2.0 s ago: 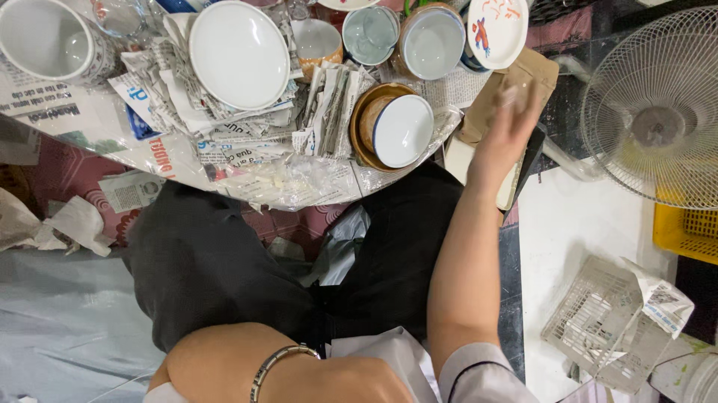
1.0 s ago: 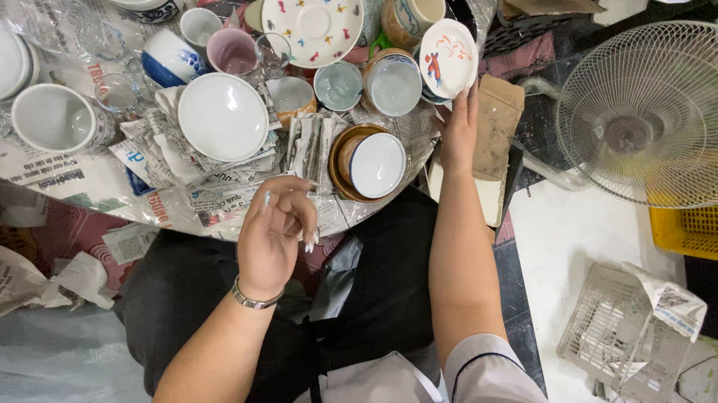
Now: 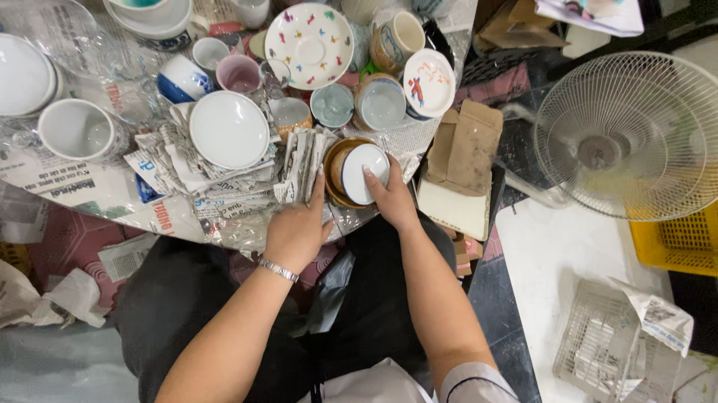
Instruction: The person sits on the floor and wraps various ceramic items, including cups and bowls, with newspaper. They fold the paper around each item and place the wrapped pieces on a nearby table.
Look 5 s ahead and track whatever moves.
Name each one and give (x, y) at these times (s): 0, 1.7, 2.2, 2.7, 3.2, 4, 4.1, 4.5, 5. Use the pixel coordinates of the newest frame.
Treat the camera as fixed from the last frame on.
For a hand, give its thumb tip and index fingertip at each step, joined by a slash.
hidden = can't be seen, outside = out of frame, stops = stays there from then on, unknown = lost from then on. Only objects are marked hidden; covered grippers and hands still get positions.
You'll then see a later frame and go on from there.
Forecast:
green printed newspaper sheet: hidden hidden (262, 184) (253, 170) (242, 153) (232, 190) (235, 187) (258, 188) (267, 183)
stack of brown bowls with white dish: (357, 172) (306, 127) stops
left hand: (333, 225)/(318, 174) (169, 173)/(139, 151) (253, 170)/(217, 146) (228, 164)/(217, 143) (239, 151)/(195, 125) (229, 167)/(188, 160) (236, 167)/(197, 161) (259, 171)/(226, 164) (255, 167)/(223, 140)

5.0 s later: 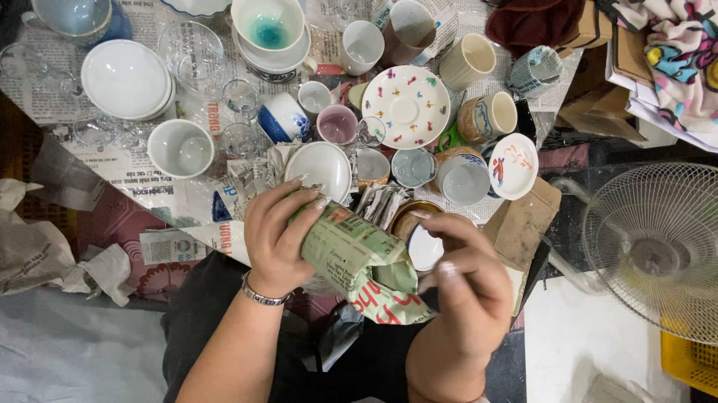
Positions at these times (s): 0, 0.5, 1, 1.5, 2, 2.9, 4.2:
green printed newspaper sheet: (353, 257) (355, 253) (370, 257) (366, 249) (374, 254) (364, 225) (387, 210)
left hand: (334, 226)/(319, 203) (337, 226)/(323, 199) (346, 246)/(339, 200) (354, 274)/(349, 215) (360, 277)/(354, 221) (335, 289)/(350, 217) (375, 282)/(341, 210)
right hand: (438, 276)/(429, 272) (395, 275)/(393, 255) (435, 252)/(426, 253) (391, 269)/(414, 236) (390, 254)/(403, 226) (390, 282)/(435, 214) (439, 195)/(397, 177)

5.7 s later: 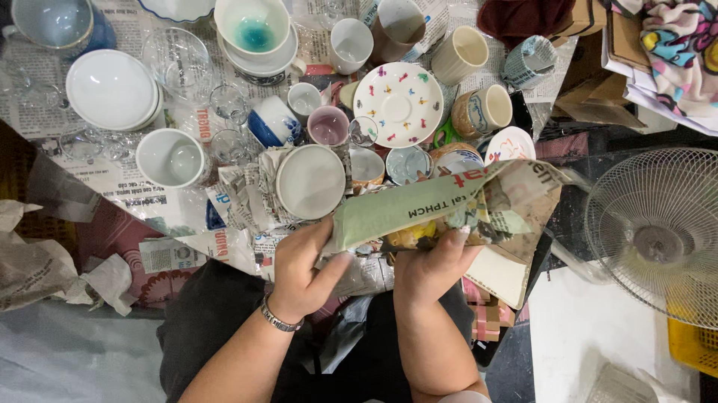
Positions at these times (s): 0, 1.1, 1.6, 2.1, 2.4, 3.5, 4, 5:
green printed newspaper sheet: (438, 210) (373, 375) outside outside outside (382, 293) (388, 291) (427, 396)
clear drinking glass: hidden hidden (362, 387) outside (418, 402) outside outside hidden
left hand: (347, 250)/(333, 214) (348, 385)/(328, 370) outside outside outside (383, 296)/(382, 300) (389, 300)/(374, 303) outside
right hand: (461, 234)/(476, 199) (417, 344)/(389, 306) (404, 364)/(355, 350) (419, 388)/(366, 362) outside/(401, 341) outside outside outside/(478, 387)

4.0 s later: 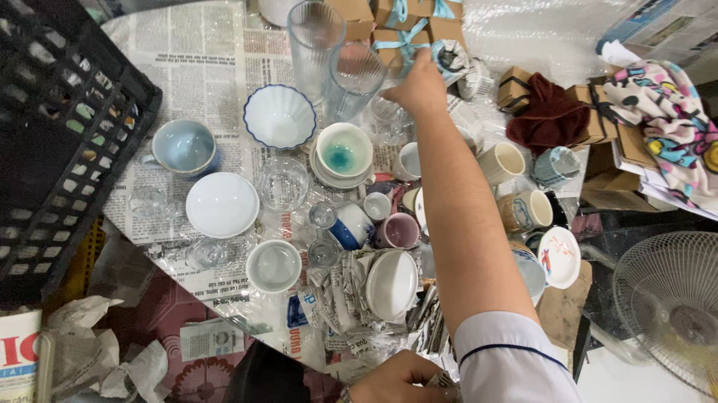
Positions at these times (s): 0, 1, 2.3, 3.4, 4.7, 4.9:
green printed newspaper sheet: (440, 387) outside outside outside outside outside
left hand: (444, 397)/(426, 400) outside outside outside outside outside
right hand: (383, 94)/(418, 50) outside outside outside outside outside

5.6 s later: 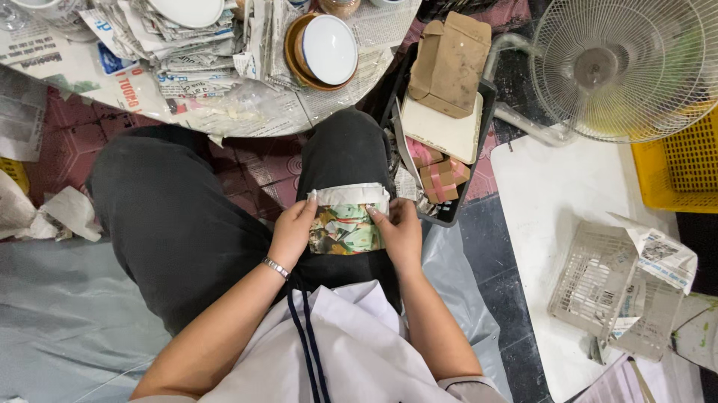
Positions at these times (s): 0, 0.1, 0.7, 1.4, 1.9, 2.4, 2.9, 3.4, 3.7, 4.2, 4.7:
green printed newspaper sheet: (348, 221) (348, 220) (358, 227) (351, 223) (342, 209) (308, 147) (259, 55) (282, 38) (300, 41) (297, 52) (291, 42)
stack of brown bowls with white dish: (322, 52) (322, 52) (322, 52) (322, 52) (322, 52) (322, 52) (322, 52) (340, 75) stops
left hand: (315, 198)/(317, 215) (314, 194)/(316, 214) (346, 264)/(369, 229) (341, 253)/(341, 239) (334, 224)/(327, 214) (284, 155)/(281, 141) (264, 101)/(250, 84) (283, 72)/(271, 65) (300, 83)/(286, 91) (312, 105)/(290, 85) (325, 110)/(294, 72)
right hand: (371, 209)/(389, 208) (371, 211)/(385, 213) (379, 266)/(382, 241) (373, 232)/(373, 225) (358, 207)/(383, 185) (336, 155)/(337, 145) (371, 73)/(394, 56) (359, 88)/(359, 87) (361, 91)/(362, 86) (360, 87)/(361, 84) (356, 81)/(361, 76)

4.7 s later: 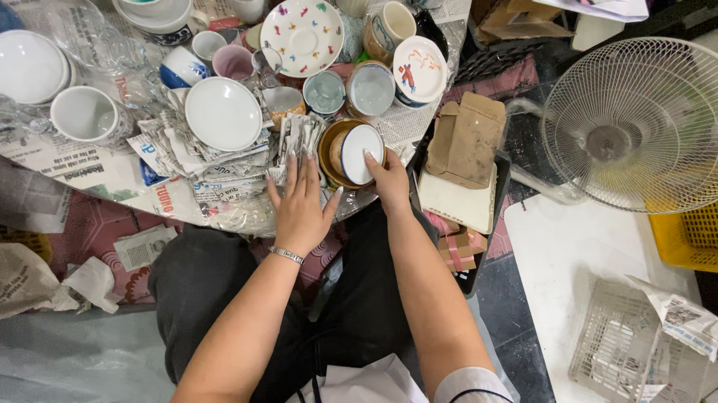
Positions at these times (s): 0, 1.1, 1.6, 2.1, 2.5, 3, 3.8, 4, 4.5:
cup wrapped in blue newspaper: hidden outside outside outside outside (309, 270) (331, 365) (334, 352) (328, 351)
left hand: (338, 193)/(308, 157) (167, 167)/(151, 144) (174, 144)/(158, 130) (196, 134)/(193, 123) (241, 145)/(181, 117) (315, 263)/(306, 224) (334, 370)/(323, 312) (339, 372)/(316, 307) (323, 346)/(303, 307)
right hand: (368, 156)/(372, 147) (421, 133)/(437, 112) outside outside outside (345, 303)/(338, 270) (379, 327)/(371, 318) (402, 313)/(389, 312) (355, 363)/(343, 351)

